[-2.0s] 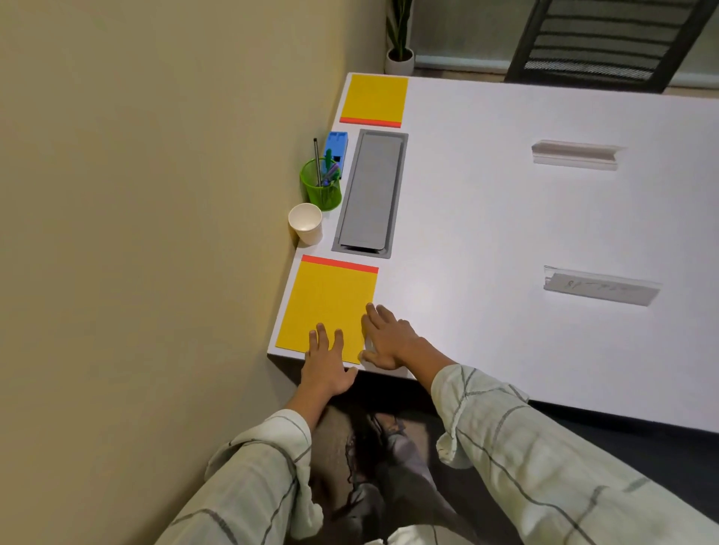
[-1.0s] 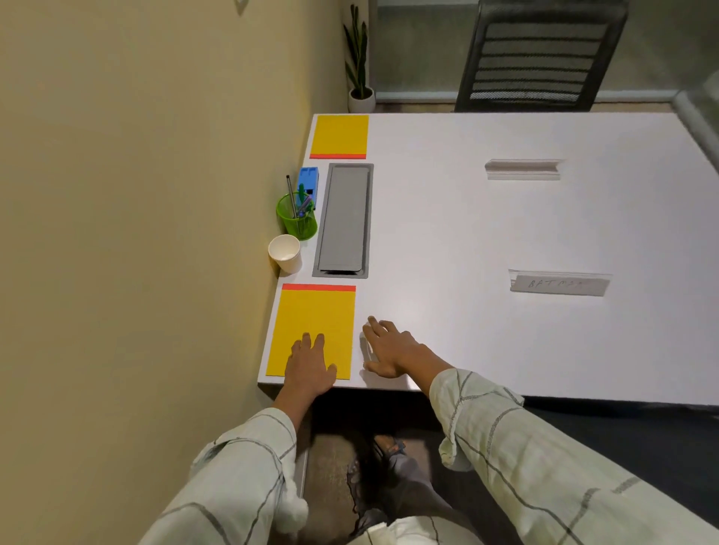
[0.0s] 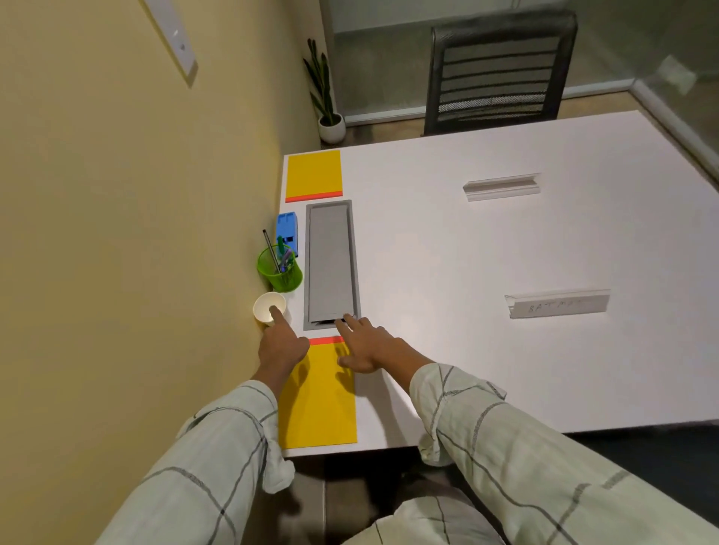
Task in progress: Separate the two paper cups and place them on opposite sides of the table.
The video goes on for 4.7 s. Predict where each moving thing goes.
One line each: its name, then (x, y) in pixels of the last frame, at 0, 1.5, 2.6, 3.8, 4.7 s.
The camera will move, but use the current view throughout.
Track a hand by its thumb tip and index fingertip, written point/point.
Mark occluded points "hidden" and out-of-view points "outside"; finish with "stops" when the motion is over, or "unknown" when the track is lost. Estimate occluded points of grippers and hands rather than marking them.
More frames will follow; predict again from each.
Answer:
white paper cup: (272, 314) (542, 358) outside outside (667, 315)
white paper cup: (270, 307) (554, 350) outside outside outside
left hand: (304, 342)/(273, 308) (565, 391)/(540, 300) outside outside (714, 321)/(675, 308)
right hand: (339, 362)/(337, 321) (548, 384)/(594, 327) outside outside outside

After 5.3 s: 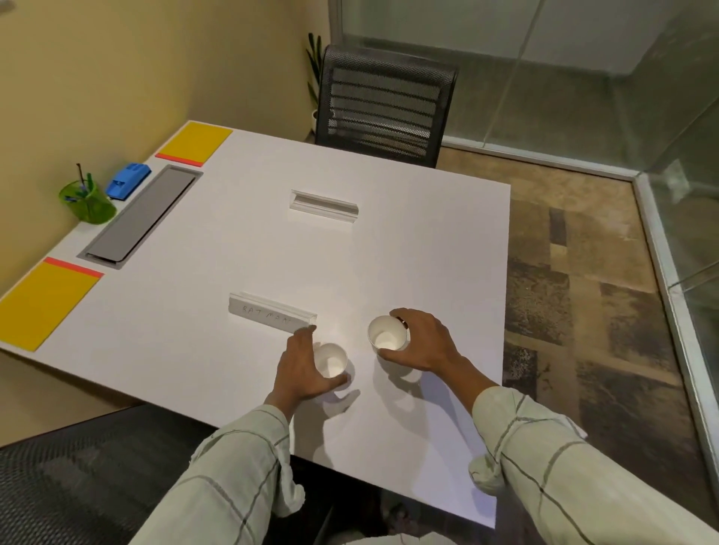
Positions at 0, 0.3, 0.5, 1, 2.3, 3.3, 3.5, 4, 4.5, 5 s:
white paper cup: (389, 336) (422, 331) (478, 337) (629, 354) (567, 104) (437, 9) (398, 8) (302, 6) (263, 67) (273, 138)
left hand: (350, 375)/(316, 327) (393, 355)/(360, 295) (454, 370)/(417, 306) (660, 380)/(618, 336) (577, 110)/(558, 102) (448, 12)/(430, 9) (408, 9)/(394, 12) (311, 10)/(298, 14) (274, 74)/(269, 81) (285, 138)/(281, 149)
right hand: (381, 351)/(393, 317) (413, 350)/(428, 314) (469, 356)/(481, 316) (634, 375)/(630, 330) (569, 110)/(565, 96) (442, 12)/(434, 4) (405, 11)/(394, 4) (311, 8)/(293, 7) (275, 66)/(246, 69) (284, 134)/(261, 146)

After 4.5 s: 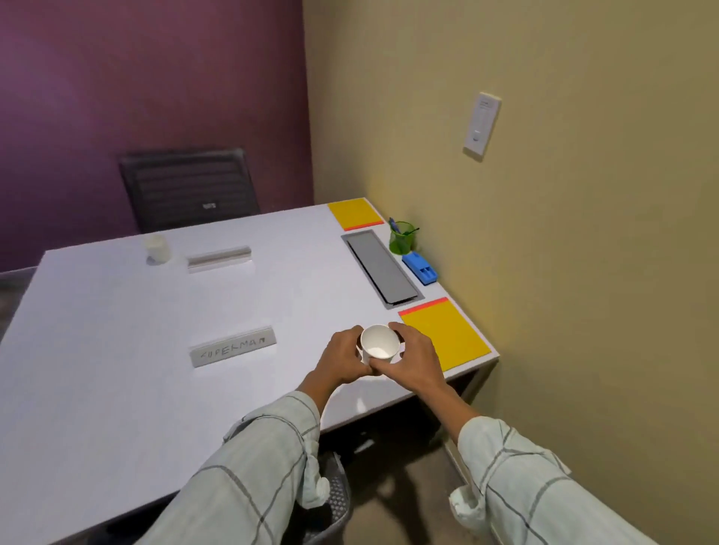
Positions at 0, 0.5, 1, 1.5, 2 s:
white paper cup: (380, 345) (314, 328) (301, 331) (299, 333) (300, 326)
left hand: (381, 372)/(365, 351) (312, 349)/(303, 333) (306, 352)/(292, 343) (305, 354)/(289, 346) (300, 353)/(280, 340)
right hand: (370, 360)/(391, 326) (309, 341)/(314, 311) (301, 345)/(302, 320) (298, 348)/(297, 320) (296, 335)/(291, 303)

